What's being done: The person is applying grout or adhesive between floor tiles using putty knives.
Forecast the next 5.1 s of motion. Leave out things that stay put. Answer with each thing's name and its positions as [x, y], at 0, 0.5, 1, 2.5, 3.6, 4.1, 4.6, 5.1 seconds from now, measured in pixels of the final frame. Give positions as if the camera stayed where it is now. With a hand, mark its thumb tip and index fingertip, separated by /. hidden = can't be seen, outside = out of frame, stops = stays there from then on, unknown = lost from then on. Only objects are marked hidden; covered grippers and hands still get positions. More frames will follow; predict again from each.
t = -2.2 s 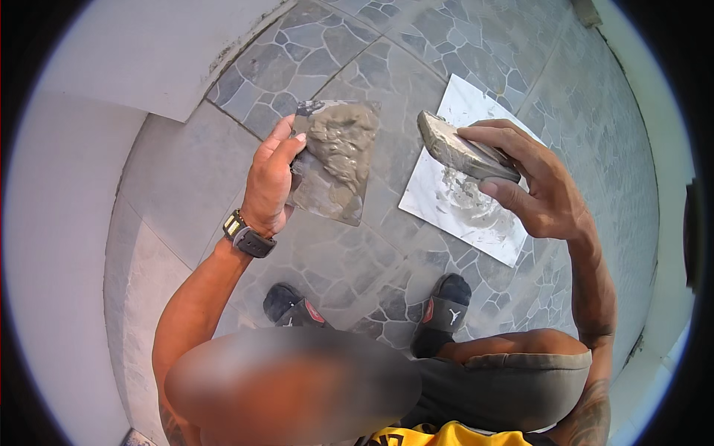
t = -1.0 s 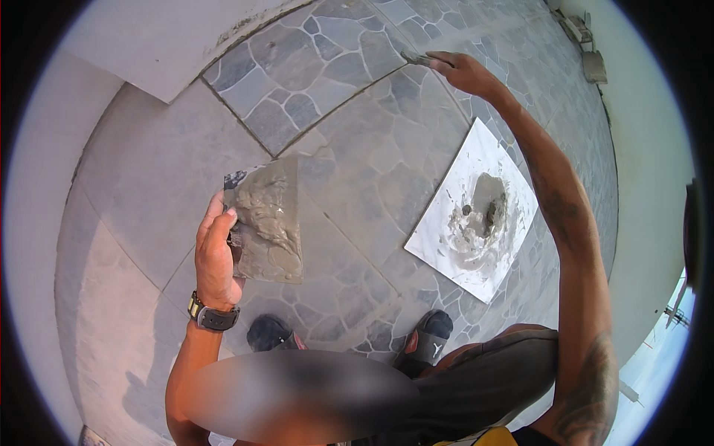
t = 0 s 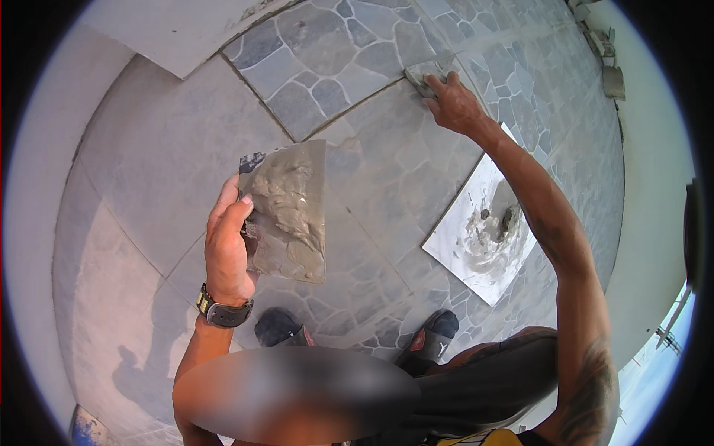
wide metal putty knife loaded with grout: [284, 210] [292, 225] [278, 233] [221, 222] [191, 252] [208, 202] [179, 143] [135, 70]
small dark grout spreader: [422, 80] [411, 99] [389, 136] [330, 136] [293, 227] [461, 69] [432, 44] [345, 37]
left hand: [247, 198]/[261, 165] [253, 213]/[267, 181] [238, 226]/[250, 191] [180, 226]/[187, 192] [148, 264]/[154, 222] [160, 210]/[168, 172] [139, 144]/[155, 120] [96, 76]/[123, 52]
right hand: [429, 99]/[428, 76] [422, 119]/[424, 97] [398, 151]/[396, 125] [349, 165]/[353, 134] [312, 252]/[309, 222] [460, 80]/[467, 81] [428, 44]/[435, 42] [348, 46]/[352, 40]

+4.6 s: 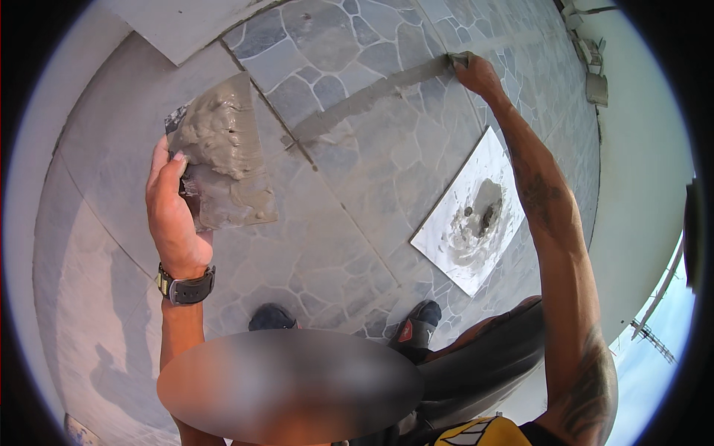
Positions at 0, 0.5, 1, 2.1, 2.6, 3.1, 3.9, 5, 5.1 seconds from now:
wide metal putty knife loaded with grout: [223, 154] [181, 56] [154, 50] [94, 228] [98, 372] outside [151, 419] stops
small dark grout spreader: [457, 61] [397, 53] [295, 147] [180, 105] outside [268, 409] outside outside outside
left hand: [174, 154]/[186, 121] [121, 56]/[155, 28] [88, 54]/[126, 21] [60, 245]/[73, 197] [86, 388]/[68, 337] outside/[89, 416] [120, 431]/[100, 388] [110, 422]/[96, 376] [110, 420]/[99, 374]
right hand: [455, 62]/[460, 59] [402, 64]/[402, 57] [307, 158]/[308, 132] [211, 108]/[209, 78] unknown

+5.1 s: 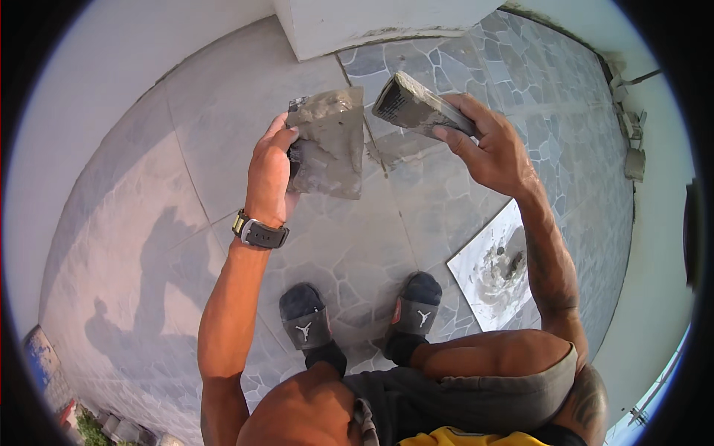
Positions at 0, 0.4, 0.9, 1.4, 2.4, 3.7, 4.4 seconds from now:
wide metal putty knife loaded with grout: [327, 143] [368, 138] [334, 131] [310, 137] [338, 151] [326, 105] [328, 90]
small dark grout spreader: [419, 108] [417, 157] [438, 128] [369, 147] [398, 122] [455, 21] [424, 24]
left hand: [293, 128]/[310, 110] [339, 109]/[353, 96] [307, 117]/[318, 100] [274, 135]/[292, 112] [317, 135]/[332, 129] [306, 91]/[315, 91] [311, 74]/[320, 78]
right hand: [440, 136]/[438, 109] [434, 154]/[412, 147] [469, 145]/[446, 123] [407, 175]/[385, 147] [423, 129]/[407, 107] [453, 27]/[461, 25] [434, 31]/[431, 22]

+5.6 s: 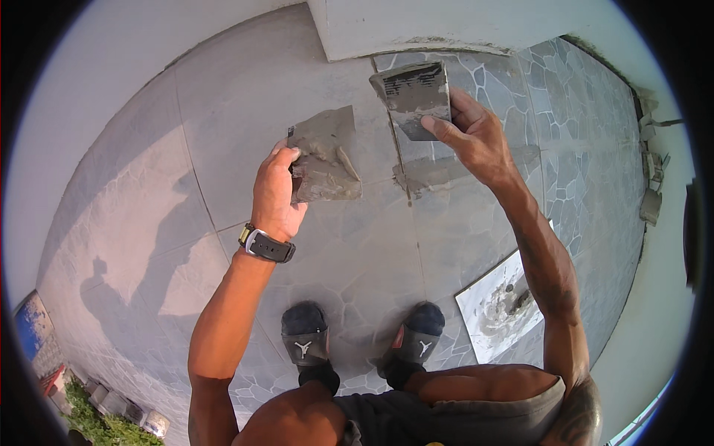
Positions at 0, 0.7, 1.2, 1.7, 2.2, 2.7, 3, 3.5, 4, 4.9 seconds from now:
wide metal putty knife loaded with grout: [325, 155] [256, 183] [295, 200] [361, 231] [366, 252] [368, 270] [365, 264] [363, 225] [311, 236] [280, 220]
small dark grout spreader: [416, 99] [395, 183] [438, 184] [461, 168] [457, 210] [466, 238] [474, 242] [487, 217] [415, 188] [388, 235]
left hand: [296, 147]/[312, 132] [214, 185]/[216, 147] [252, 204]/[240, 154] [321, 210]/[331, 162] [338, 226]/[354, 185] [342, 245]/[367, 215] [347, 242]/[366, 218] [336, 205]/[358, 193] [285, 226]/[300, 201] [248, 222]/[262, 195]
right hand: [430, 123]/[428, 95] [428, 220]/[410, 178] [453, 234]/[453, 192] [505, 191]/[486, 159] [496, 216]/[480, 189] [501, 242]/[480, 217] [508, 250]/[485, 220] [512, 236]/[490, 203] [427, 199]/[422, 174] [417, 248]/[395, 231]

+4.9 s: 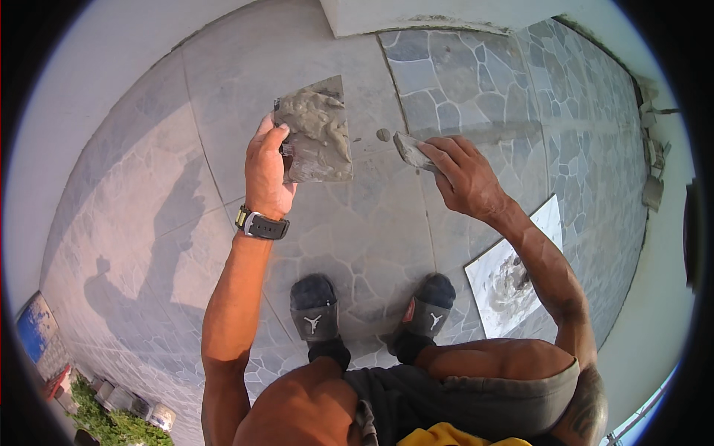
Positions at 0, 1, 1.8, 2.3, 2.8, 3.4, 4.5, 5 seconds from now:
wide metal putty knife loaded with grout: [316, 130] [293, 156] [356, 140] [347, 124] [373, 132] [410, 166] [411, 183] [398, 133]
small dark grout spreader: [415, 153] [439, 144] [441, 132] [423, 144] [477, 104] [485, 91] [517, 154] [493, 141]
left hand: [285, 128]/[299, 109] [260, 150]/[274, 129] [331, 130]/[342, 116] [317, 113]/[327, 96] [336, 115]/[335, 83] [383, 133]/[396, 104] [396, 153]/[408, 136] [379, 110]/[394, 103]
right hand: [441, 168]/[423, 146] [453, 147]/[439, 129] [455, 146]/[447, 127] [454, 172]/[432, 141] [487, 137]/[494, 103] [516, 113]/[508, 76] [544, 159]/[528, 122] [511, 154]/[498, 134]

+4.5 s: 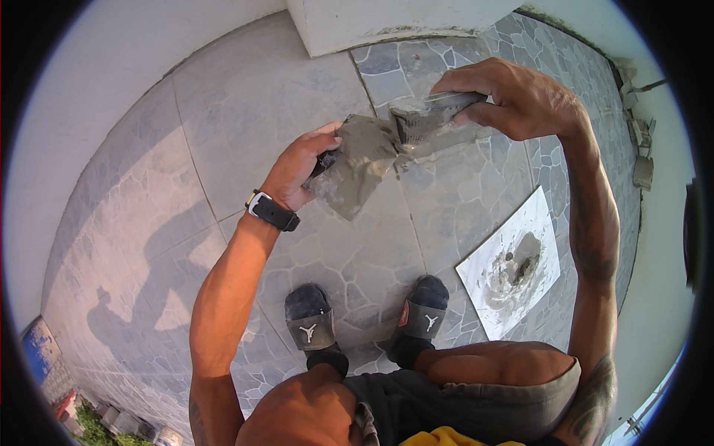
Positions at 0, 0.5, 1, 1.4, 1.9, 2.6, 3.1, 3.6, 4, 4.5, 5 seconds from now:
wide metal putty knife loaded with grout: [357, 163] [347, 126] [344, 135] [358, 125] [378, 126] [397, 119] [384, 128] [362, 135] [321, 150] [300, 159] [266, 149]
small dark grout spreader: [433, 116] [437, 122] [433, 117] [441, 113] [471, 130] [496, 149] [483, 183] [468, 148] [380, 145] [412, 159] [361, 76]
left hand: [338, 137]/[353, 126] [327, 108]/[343, 102] [323, 121]/[334, 111] [334, 109]/[338, 94] [353, 106]/[356, 91] [371, 101]/[380, 82] [360, 110]/[357, 91] [338, 126]/[336, 108] [298, 145]/[301, 129] [274, 155]/[279, 136] [240, 146]/[249, 129]
right hand: [459, 114]/[438, 88] [454, 130]/[442, 116] [450, 127]/[443, 115] [458, 135]/[455, 114] [489, 153]/[480, 134] [508, 177]/[509, 146] [505, 188]/[498, 164] [479, 161]/[479, 144] [396, 151]/[388, 145] [428, 163]/[417, 151] [361, 72]/[365, 65]

